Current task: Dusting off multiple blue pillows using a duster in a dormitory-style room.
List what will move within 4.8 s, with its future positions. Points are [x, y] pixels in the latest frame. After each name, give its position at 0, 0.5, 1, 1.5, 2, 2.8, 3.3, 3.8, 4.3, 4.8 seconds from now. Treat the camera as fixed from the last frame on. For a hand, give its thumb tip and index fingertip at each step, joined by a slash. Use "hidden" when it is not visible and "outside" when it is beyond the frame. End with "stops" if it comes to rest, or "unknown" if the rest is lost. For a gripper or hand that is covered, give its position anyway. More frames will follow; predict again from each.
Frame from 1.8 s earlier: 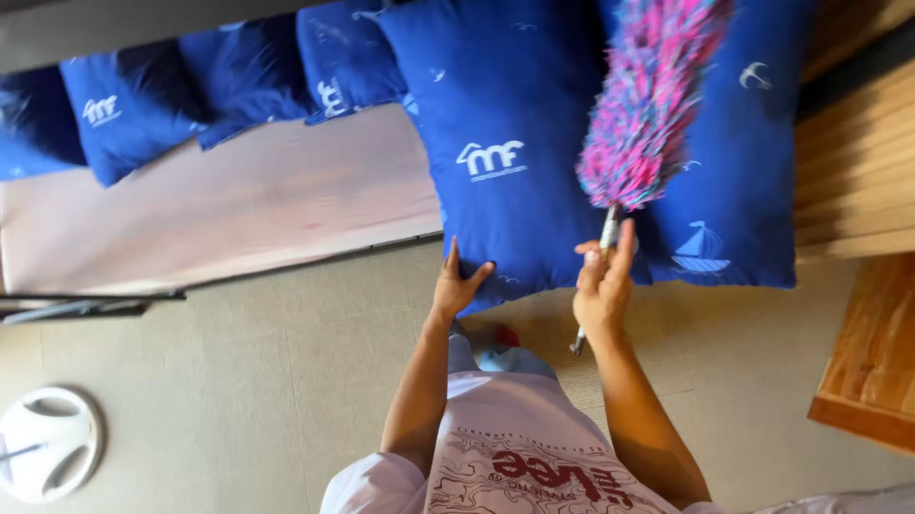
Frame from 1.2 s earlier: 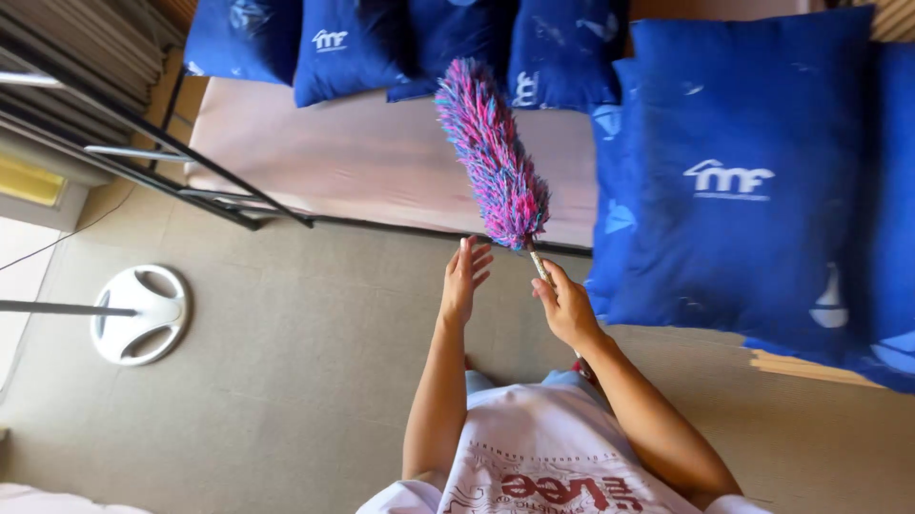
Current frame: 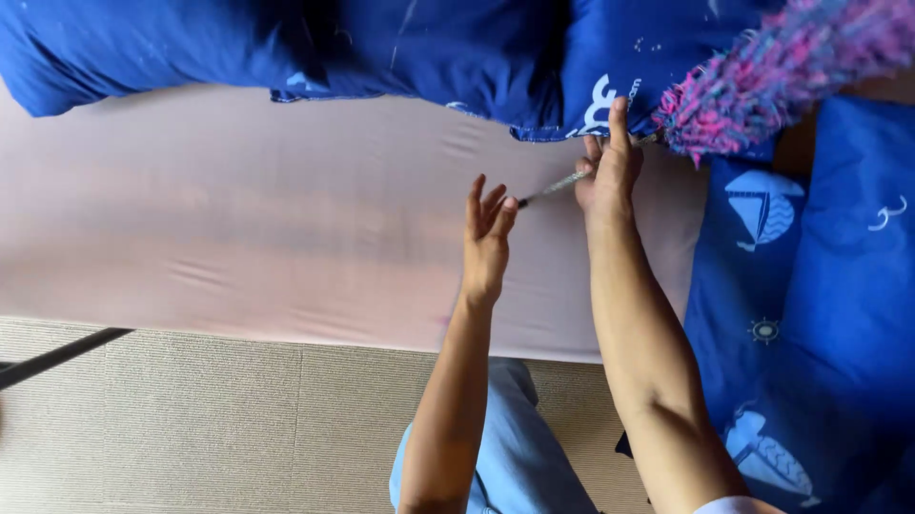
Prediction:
pink and blue fluffy duster: [765, 83] [753, 144] [734, 246] [602, 290] outside outside outside outside outside [224, 476]
blue pillow with white logo: [658, 60] [622, 77] [570, 102] [278, 374] outside outside outside outside outside outside
left hand: [509, 201]/[482, 172] [477, 195]/[452, 167] [488, 397]/[389, 267] outside outside outside outside outside outside outside

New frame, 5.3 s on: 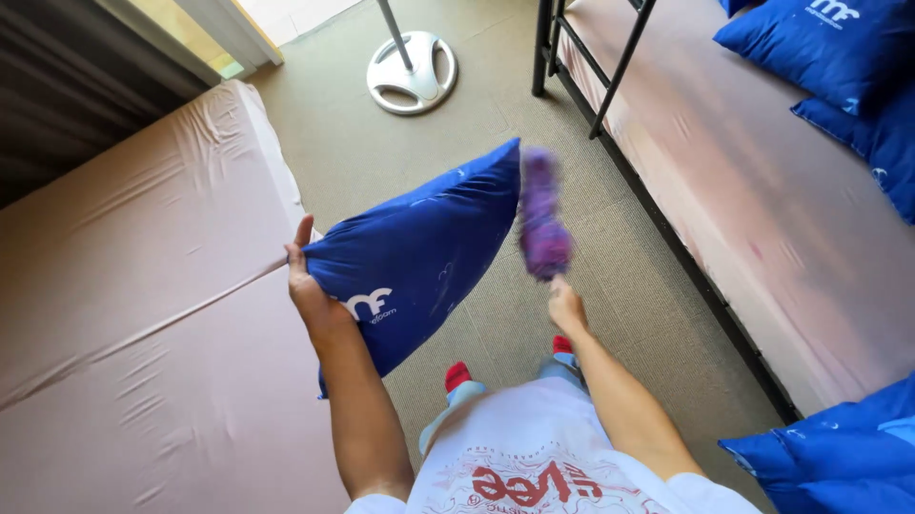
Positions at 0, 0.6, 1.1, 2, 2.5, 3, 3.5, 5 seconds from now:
pink and blue fluffy duster: [543, 221] [370, 144] [333, 140] [440, 180] [433, 278] [475, 252] [470, 157] [493, 160]
blue pillow with white logo: [412, 264] [427, 290] [434, 261] [378, 286] [373, 280] [388, 276] [380, 261] [420, 287]
left hand: [288, 249]/[309, 218] [297, 262]/[286, 237] [359, 265]/[358, 255] [320, 269]/[327, 264] [316, 255]/[328, 264] [328, 245]/[339, 265] [330, 242]/[338, 244] [334, 254]/[362, 235]
right hand: [552, 284]/[555, 272] [458, 227]/[453, 216] [432, 226]/[413, 188] [533, 310]/[513, 292] [533, 320]/[510, 309] [519, 299]/[507, 278] [528, 294]/[522, 277] [521, 290]/[516, 272]

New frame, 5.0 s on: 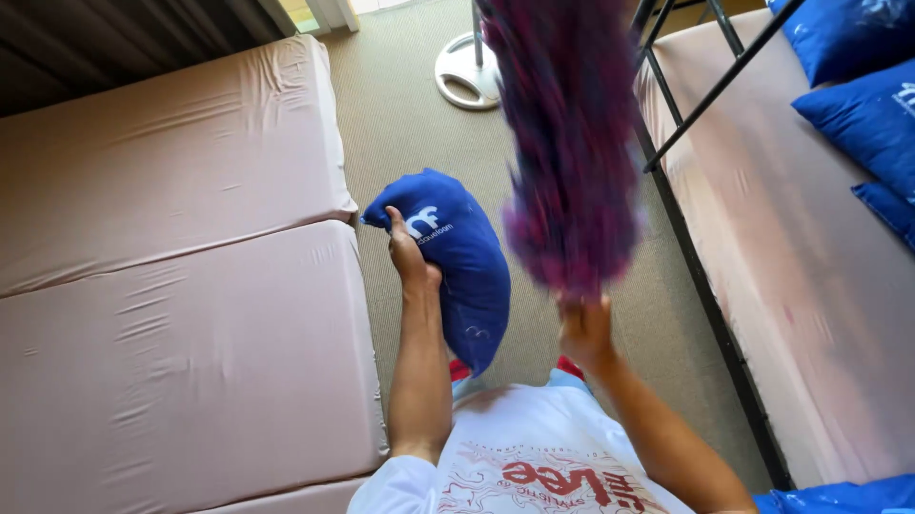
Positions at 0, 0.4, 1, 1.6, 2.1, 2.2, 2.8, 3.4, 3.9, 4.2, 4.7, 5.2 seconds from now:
pink and blue fluffy duster: [569, 157] [581, 169] [526, 231] [569, 161] [539, 105] [508, 101] [477, 120] [491, 243] [525, 229] [510, 205] [515, 253] [562, 272]
blue pillow with white logo: [457, 264] [454, 271] [440, 254] [447, 257] [479, 269] [480, 253] [488, 263] [434, 250] [457, 230] [443, 223] [469, 227] [473, 213]
left hand: [384, 210]/[412, 199] [371, 217]/[400, 201] [367, 215]/[392, 197] [377, 215]/[402, 198] [449, 220]/[458, 217] [448, 209]/[444, 204] [431, 212]/[443, 235] [389, 213]/[394, 221] [428, 205]/[429, 215] [433, 197]/[434, 205] [430, 189]/[434, 201] [432, 182]/[422, 195]
right hand: [563, 291]/[560, 272] [562, 293]/[558, 279] [555, 310]/[551, 306] [564, 306]/[562, 311] [508, 236]/[531, 184] [500, 214]/[514, 192] [542, 234]/[544, 207] [534, 308]/[529, 284] [561, 308]/[560, 276] [560, 323]/[559, 295] [571, 331]/[569, 304] [576, 321]/[573, 302]

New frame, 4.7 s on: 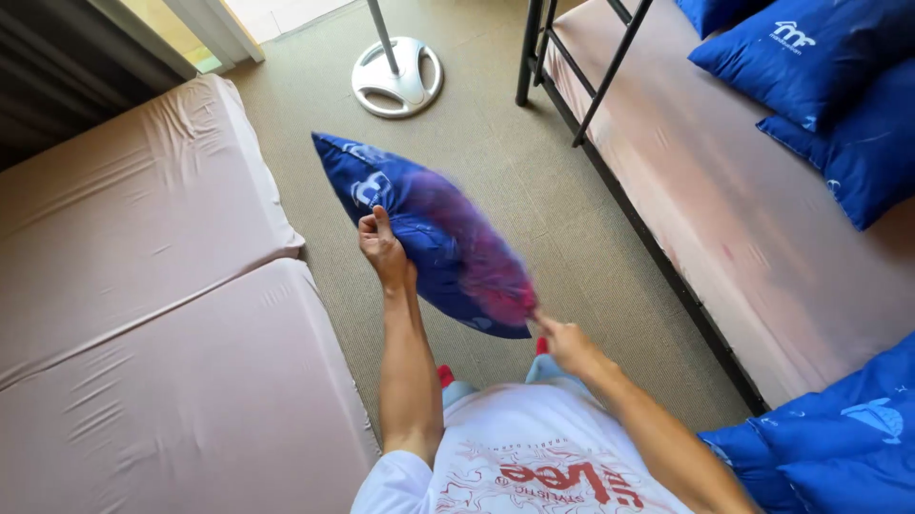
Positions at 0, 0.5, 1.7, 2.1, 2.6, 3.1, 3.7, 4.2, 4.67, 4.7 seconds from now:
pink and blue fluffy duster: [476, 254] [527, 262] [369, 110] [342, 157] [411, 156] [426, 181] [448, 216] [458, 178] [463, 212] [424, 210]
blue pillow with white logo: [425, 240] [424, 226] [427, 250] [473, 243] [366, 270] [387, 265] [407, 239] [404, 244] [402, 249] [412, 252]
left hand: [376, 211]/[384, 221] [376, 204]/[369, 219] [345, 269]/[292, 269] [364, 248]/[372, 237] [351, 251]/[364, 271] [331, 243]/[333, 240] [357, 244]/[341, 237] [355, 254]/[337, 241] [369, 271]/[358, 249] [365, 272]/[351, 250]
right hand: [548, 318]/[540, 292] [552, 305]/[544, 288] [397, 224]/[403, 217] [452, 260]/[439, 221] [518, 292]/[507, 270] [515, 300]/[508, 278] [524, 297]/[513, 267] [516, 300]/[509, 283] [518, 308]/[512, 273] [520, 305]/[514, 272]

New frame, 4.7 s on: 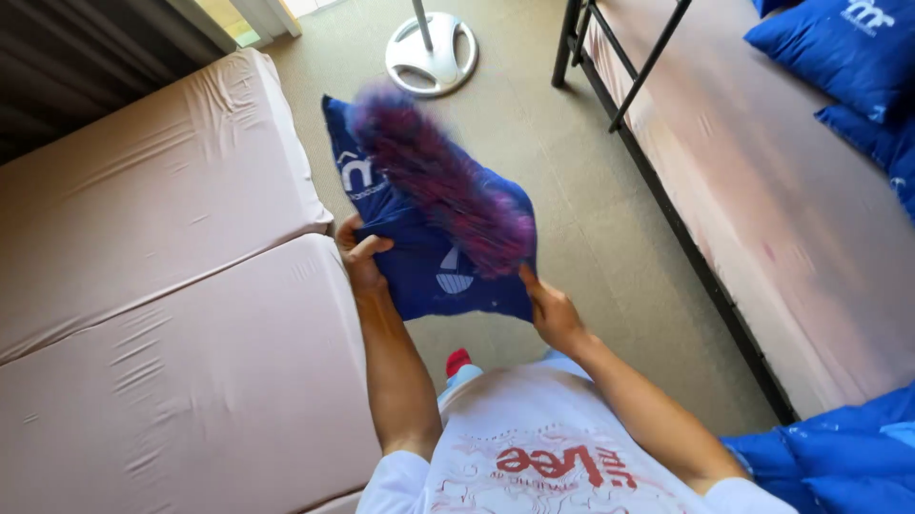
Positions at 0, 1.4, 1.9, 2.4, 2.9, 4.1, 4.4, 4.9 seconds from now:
pink and blue fluffy duster: [450, 188] [350, 109] [321, 129] [414, 212] [477, 257] [614, 146] [493, 130] [533, 105]
blue pillow with white logo: [436, 231] [451, 208] [474, 247] [461, 287] [442, 263] [430, 252] [434, 254] [446, 259]
left hand: [389, 250]/[376, 227] [382, 270]/[328, 255] [390, 244]/[402, 265] [402, 240]/[406, 232] [381, 241]/[393, 228] [372, 220]/[377, 213] [391, 223]/[395, 214] [406, 217]/[399, 228]
right hand: [545, 291]/[540, 256] [430, 207]/[434, 203] [428, 201]/[411, 156] [544, 273]/[515, 254] [561, 299]/[543, 276] [542, 270]/[537, 236] [546, 253]/[537, 223] [559, 239]/[559, 208]

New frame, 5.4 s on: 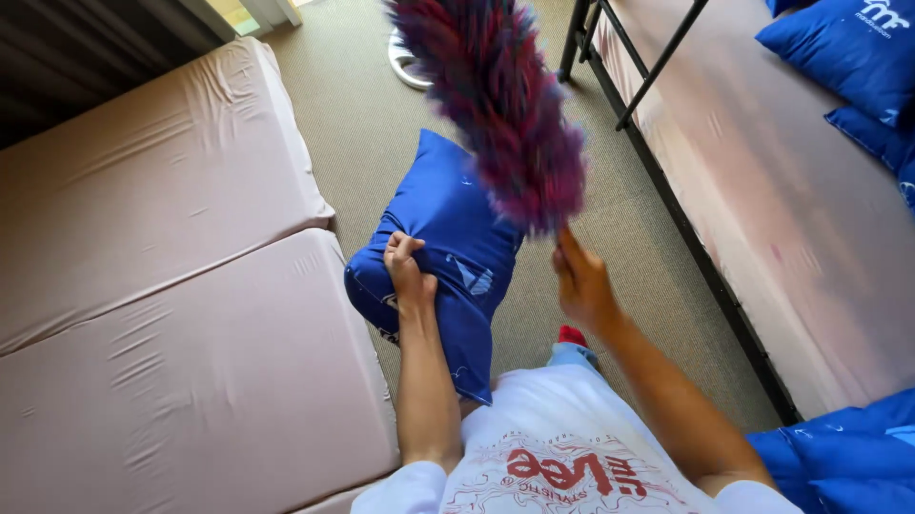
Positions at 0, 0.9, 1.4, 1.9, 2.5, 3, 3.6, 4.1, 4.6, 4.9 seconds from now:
pink and blue fluffy duster: [500, 114] [576, 126] [527, 112] [459, 106] [435, 139] [581, 133] [472, 161] [539, 114] [566, 91] [567, 241]
blue pillow with white logo: [440, 257] [441, 253] [461, 264] [497, 232] [457, 275] [387, 247] [428, 262] [439, 258] [438, 246] [425, 253]
left hand: [412, 238]/[404, 246] [402, 230]/[391, 238] [447, 249]/[429, 249] [391, 287]/[350, 295] [402, 229]/[417, 237] [367, 245]/[386, 258] [374, 242]/[387, 244] [395, 236]/[408, 247] [397, 231]/[406, 248] [382, 225]/[391, 251]
right hand: [558, 255]/[554, 227] [574, 274]/[567, 254] [501, 252]/[506, 209] [488, 201]/[486, 205] [536, 260]/[527, 234] [544, 278]/[533, 247] [560, 280]/[552, 257] [550, 263]/[553, 240] [588, 250]/[600, 213] [591, 309]/[585, 271]

